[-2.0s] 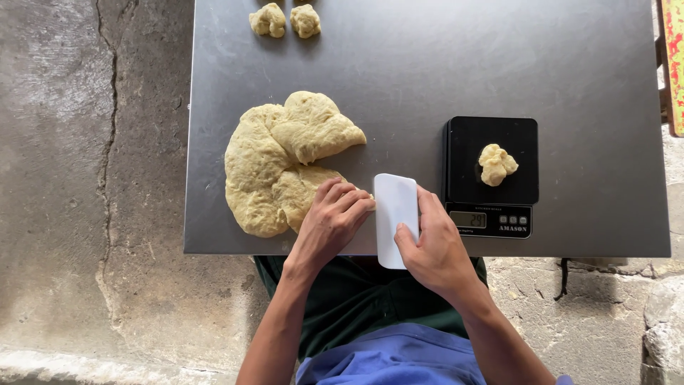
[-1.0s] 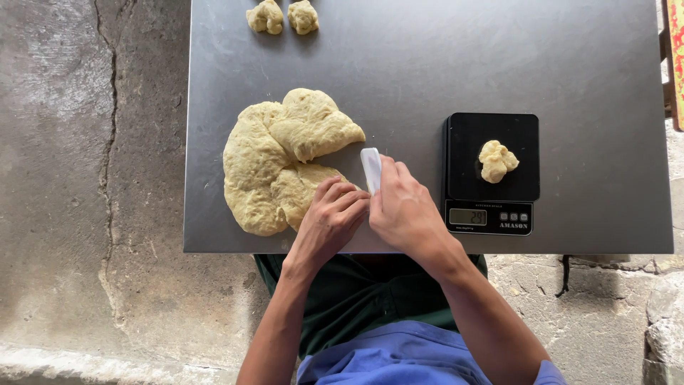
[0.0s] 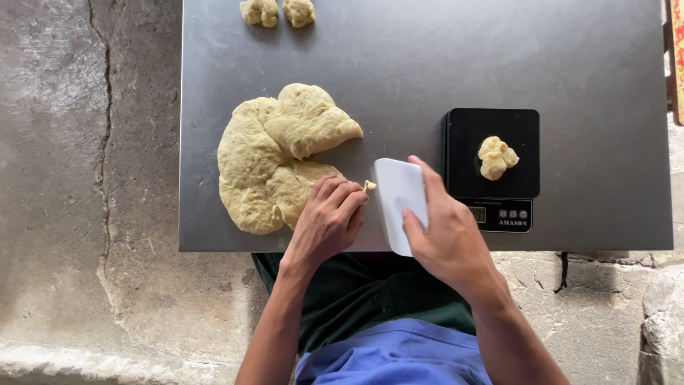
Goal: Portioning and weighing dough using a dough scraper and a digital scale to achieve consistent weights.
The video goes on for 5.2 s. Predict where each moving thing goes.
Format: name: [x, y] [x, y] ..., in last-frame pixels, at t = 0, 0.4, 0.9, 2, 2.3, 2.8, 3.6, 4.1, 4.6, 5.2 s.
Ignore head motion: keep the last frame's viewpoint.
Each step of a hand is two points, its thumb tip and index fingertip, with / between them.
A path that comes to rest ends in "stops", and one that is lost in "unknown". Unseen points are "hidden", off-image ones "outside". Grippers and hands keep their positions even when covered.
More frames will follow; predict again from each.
white plastic dough scraper: [402, 205] [373, 191] [363, 182] [384, 203] stops
tiny dough scrap: [370, 185] [370, 185] [370, 185] [370, 185] [370, 185] [384, 182] [474, 166] stops
right hand: [408, 211]/[410, 150] [387, 206]/[380, 170] [388, 207]/[374, 177] [387, 204]/[423, 169] [379, 190]/[363, 167] [388, 186]/[384, 177] [506, 152]/[502, 149] [512, 154]/[511, 147] [500, 161]/[498, 154] [382, 231]/[376, 228]

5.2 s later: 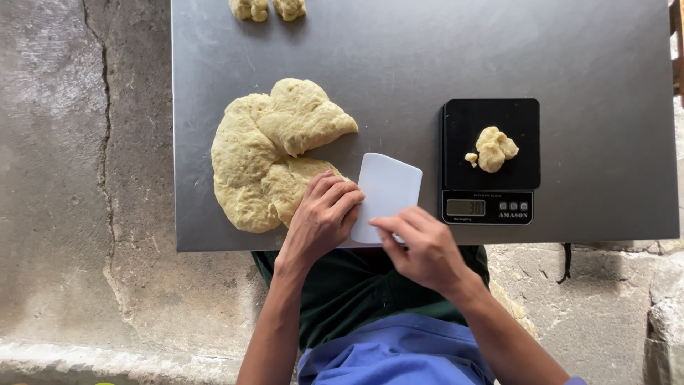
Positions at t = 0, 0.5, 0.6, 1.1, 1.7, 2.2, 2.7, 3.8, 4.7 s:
lumpy dough portion: [495, 149] [495, 149] [495, 149] [495, 149] [495, 149] [495, 149] [495, 149] [490, 150] [420, 219]
left hand: [358, 198]/[361, 199] [360, 198]/[361, 199] [359, 198]/[361, 199] [344, 173]/[348, 169] [349, 201]/[352, 191] [344, 200]/[353, 187] [347, 196]/[354, 178] [343, 223]/[352, 211] [408, 226]/[413, 206]
right hand: [378, 228]/[372, 225] [371, 226]/[365, 224] [371, 226]/[365, 224] [368, 224]/[364, 223] [371, 224]/[366, 222] [370, 224]/[365, 222] [371, 225]/[366, 224] [484, 158]/[489, 135] [445, 225]/[434, 184]

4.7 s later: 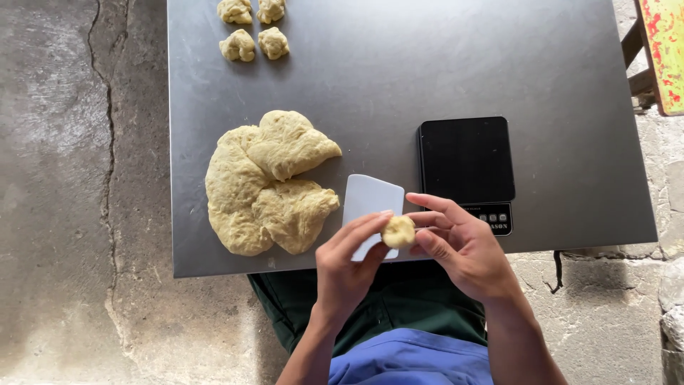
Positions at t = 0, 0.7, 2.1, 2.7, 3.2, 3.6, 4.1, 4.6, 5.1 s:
white plastic dough scraper: [373, 209] [373, 209] [373, 209] [373, 209] [373, 209] [373, 209] [373, 209] [373, 226] [419, 248]
lumpy dough portion: [399, 231] [376, 214] [307, 31] [316, 38] [316, 37] [316, 36] [306, 41] stops
left hand: [388, 238]/[389, 219] [373, 218]/[350, 181] [307, 30]/[315, 25] [302, 38]/[313, 49] [299, 45]/[315, 52] [300, 43]/[311, 61] [277, 97]/[290, 81] [330, 225]/[314, 186] [330, 200]/[326, 185]
right hand: [421, 236]/[410, 198] [379, 232]/[391, 193] [388, 241]/[380, 232] [387, 238]/[381, 230] [386, 238]/[381, 229] [386, 237]/[380, 229] [381, 242]/[373, 232] [399, 254]/[366, 230] [426, 264]/[432, 243]

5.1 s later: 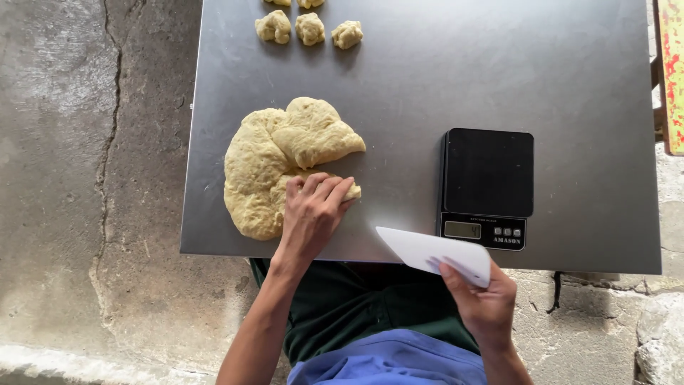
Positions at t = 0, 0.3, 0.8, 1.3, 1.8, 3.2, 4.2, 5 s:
white plastic dough scraper: [436, 255] [456, 244] [463, 247] [409, 216] [381, 209] [377, 208] [372, 208] [376, 204]
left hand: [351, 196]/[350, 180] [383, 188]/[381, 175] [359, 202]/[365, 174] [347, 205]/[351, 195] stops
right hand: [442, 271]/[450, 251] [462, 260]/[480, 233] [492, 240]/[480, 223] [416, 226]/[413, 207] [386, 222]/[387, 199] [383, 224]/[382, 188] [379, 224]/[377, 188] [384, 221]/[383, 185]

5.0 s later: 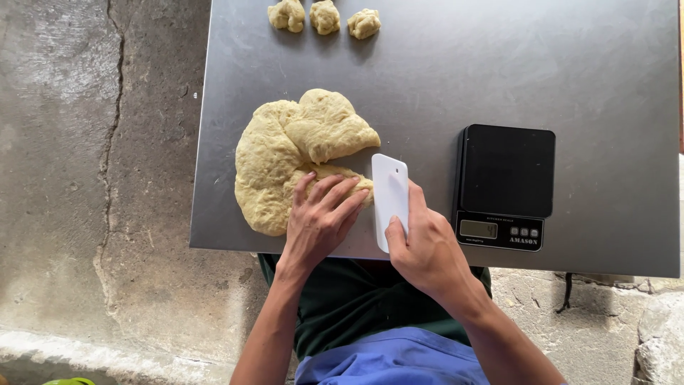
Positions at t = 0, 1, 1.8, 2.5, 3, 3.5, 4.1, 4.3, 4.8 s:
white plastic dough scraper: [390, 202] [384, 203] [376, 193] [371, 166] [372, 176] [372, 198] [376, 243] [403, 255] [426, 239]
left hand: [362, 203]/[364, 194] [361, 202]/[365, 194] [362, 203]/[364, 194] [360, 202]/[364, 194] [360, 202]/[364, 194] [362, 203]/[366, 192] [361, 201]/[367, 191] [363, 204]/[368, 182] [384, 195]/[387, 182]
right hand: [398, 220]/[397, 182] [387, 225]/[406, 151] [382, 221]/[387, 154] [371, 193]/[380, 127] [376, 208]/[381, 139] [379, 240]/[378, 172] [386, 284]/[385, 220] [405, 279]/[418, 213] [430, 253]/[465, 198]

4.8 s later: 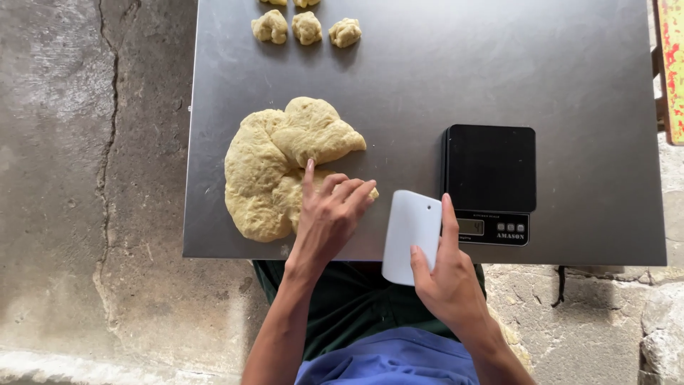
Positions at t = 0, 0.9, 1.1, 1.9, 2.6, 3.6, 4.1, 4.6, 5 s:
white plastic dough scraper: [413, 237] [393, 225] [393, 225] [393, 225] [393, 225] [393, 225] [393, 252] [439, 257] [447, 251]
small dough piece: [371, 194] [385, 215] [403, 223] [498, 171] stops
left hand: [371, 197]/[372, 184] [385, 224]/[374, 187] [397, 236]/[397, 202] [340, 220]/[342, 201] [343, 214]/[349, 204] [357, 213]/[345, 177] [353, 206]/[346, 182] [376, 192]/[374, 186] [385, 197]/[384, 185]
right hand: [417, 251]/[449, 196] [382, 245]/[400, 200] [398, 236]/[403, 213] [501, 175]/[513, 149] [373, 244]/[362, 223] [374, 245]/[364, 223] [419, 281]/[384, 257] [445, 268]/[445, 252] [453, 262]/[472, 243]

